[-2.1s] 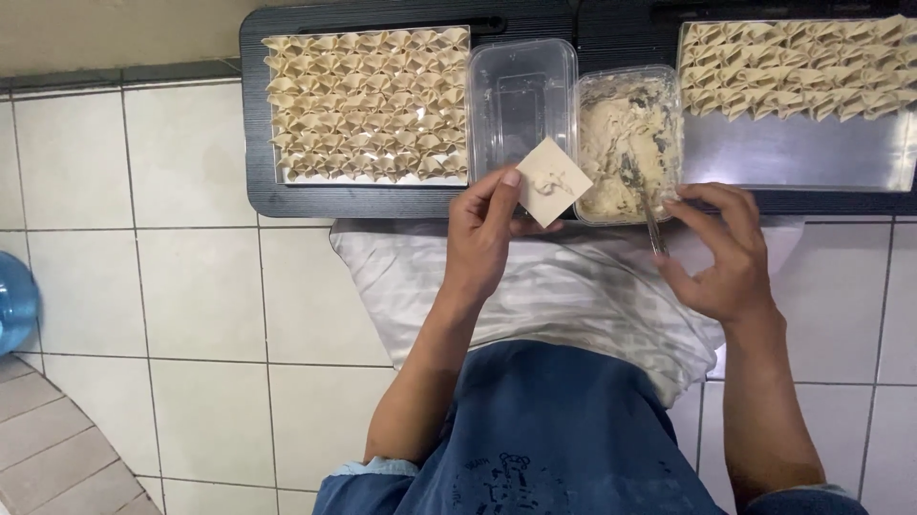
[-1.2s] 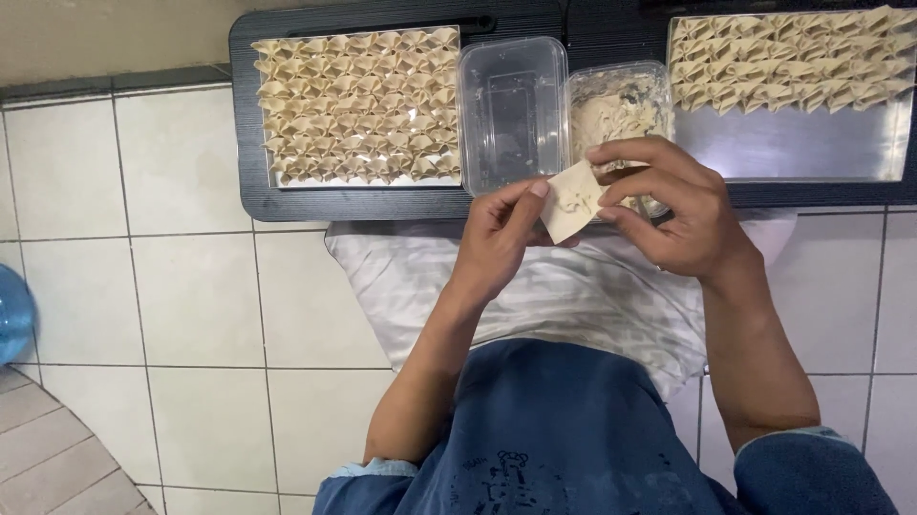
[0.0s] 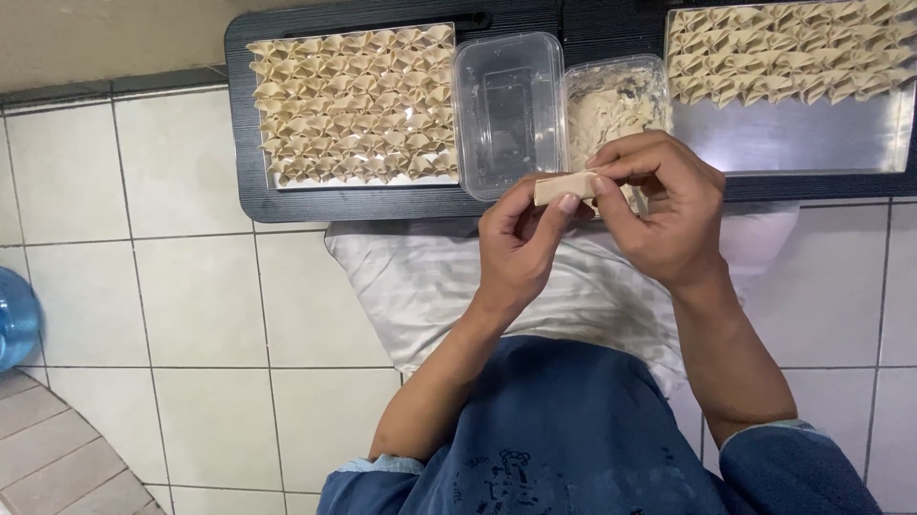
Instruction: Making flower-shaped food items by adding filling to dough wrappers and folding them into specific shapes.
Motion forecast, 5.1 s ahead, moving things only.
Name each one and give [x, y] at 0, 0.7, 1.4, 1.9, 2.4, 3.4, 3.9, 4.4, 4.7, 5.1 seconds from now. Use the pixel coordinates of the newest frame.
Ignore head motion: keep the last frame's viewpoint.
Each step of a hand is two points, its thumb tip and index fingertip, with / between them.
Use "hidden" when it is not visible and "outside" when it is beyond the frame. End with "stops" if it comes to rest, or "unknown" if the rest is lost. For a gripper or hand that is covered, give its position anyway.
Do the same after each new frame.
square dough wrapper with filling: [566, 187] [568, 182] [561, 180] [566, 178] [573, 181] [563, 200] [564, 212] [559, 208] stops
left hand: [573, 198]/[578, 190] [573, 192]/[578, 186] [563, 195]/[569, 178] [559, 197]/[566, 180] [545, 217]/[536, 207] [561, 234]/[556, 213] [566, 226]/[558, 211] [554, 224]/[545, 209] [557, 225]/[552, 213] [562, 219]/[554, 207]
right hand: [590, 170]/[601, 176] [573, 169]/[587, 148] [572, 174]/[568, 145] [579, 177]/[574, 143] [590, 182]/[593, 148] [577, 201]/[585, 171] [571, 202]/[580, 181] stops

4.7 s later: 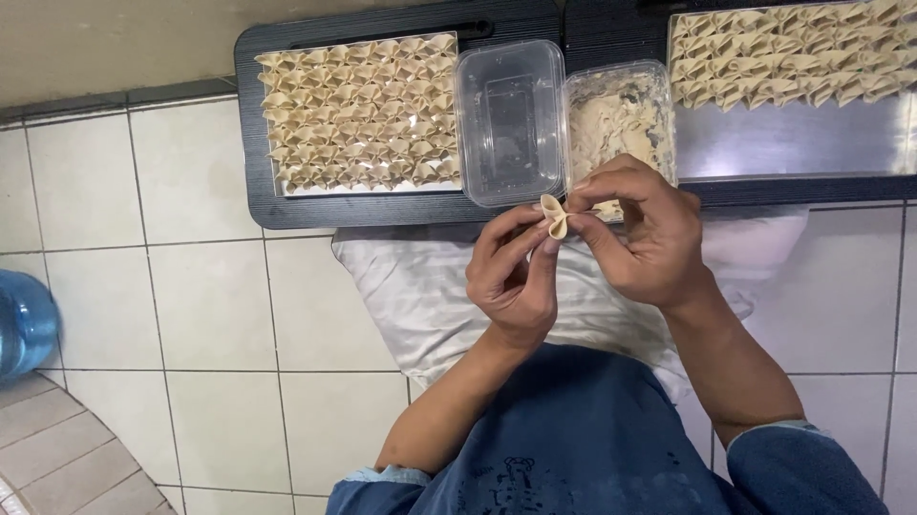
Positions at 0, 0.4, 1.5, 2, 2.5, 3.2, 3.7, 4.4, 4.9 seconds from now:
square dough wrapper with filling: [557, 216] [557, 210] [548, 191] [548, 190] [549, 195] [557, 210] [558, 214] [563, 227] [563, 231]
left hand: [556, 233]/[552, 222] [562, 228]/[554, 216] [535, 206]/[533, 198] [536, 206]/[536, 202] [536, 210]/[536, 204] [544, 222]/[541, 212] [549, 231]/[542, 217] [560, 240]/[555, 223] [562, 246]/[559, 226]
right hand: [566, 211]/[575, 190] [567, 209]/[577, 184] [574, 199]/[582, 209] [562, 201]/[564, 198] [566, 206]/[567, 203] [570, 212]/[577, 202] [562, 214]/[588, 186] [575, 230]/[609, 187] [573, 229]/[607, 195]

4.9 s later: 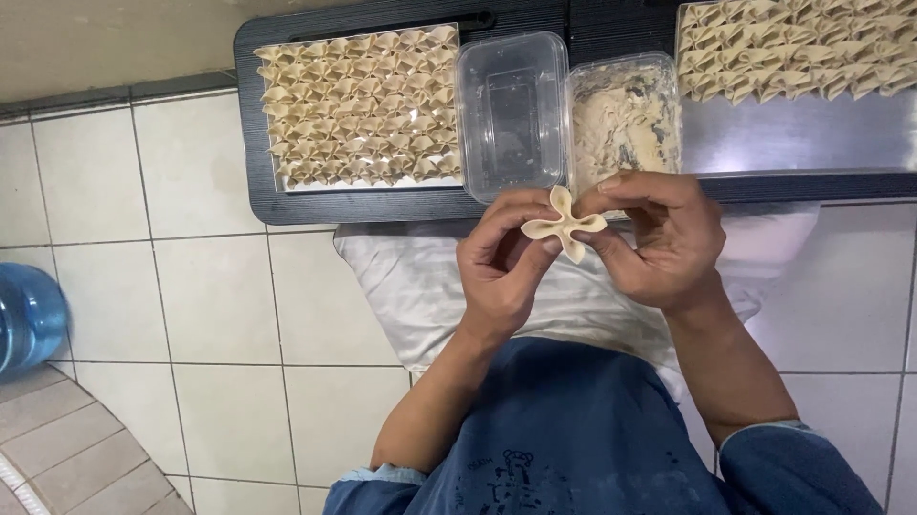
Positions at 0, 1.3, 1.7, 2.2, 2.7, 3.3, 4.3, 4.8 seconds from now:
square dough wrapper with filling: [565, 225] [577, 238] [575, 239] [575, 239] [576, 239] [573, 239] [607, 221] [819, 141]
left hand: [563, 240]/[560, 219] [570, 243]/[566, 234] [570, 240]/[567, 234] [570, 244]/[565, 235] [573, 244]/[567, 238] [570, 243]/[567, 234] [587, 222]/[590, 194] [582, 227]/[592, 217]
right hand: [574, 223]/[610, 188] [589, 240]/[621, 195] [584, 236]/[625, 195] [583, 239]/[616, 196] [590, 237]/[618, 200] [584, 237]/[613, 198] [623, 217]/[619, 209] [847, 147]/[856, 130]

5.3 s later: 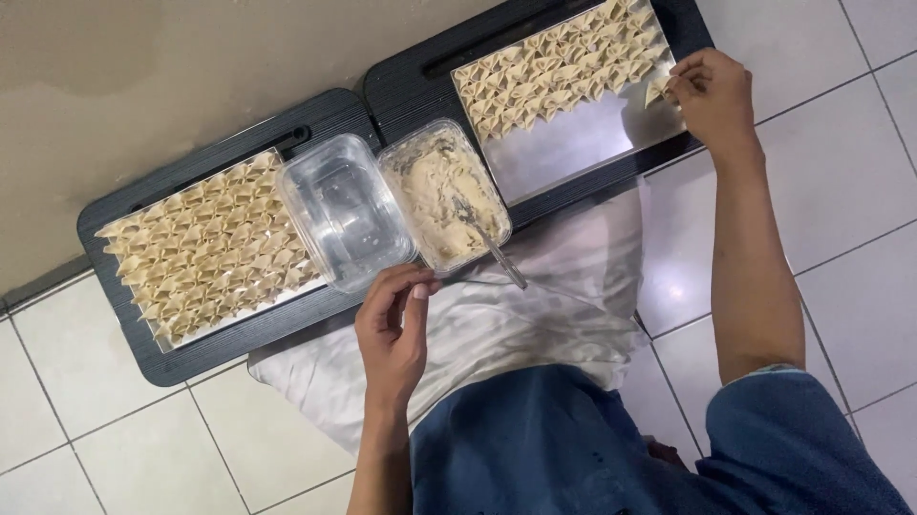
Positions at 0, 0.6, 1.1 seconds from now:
right hand: [675, 85]/[675, 78] [657, 106]/[689, 72] [659, 92]/[682, 73]

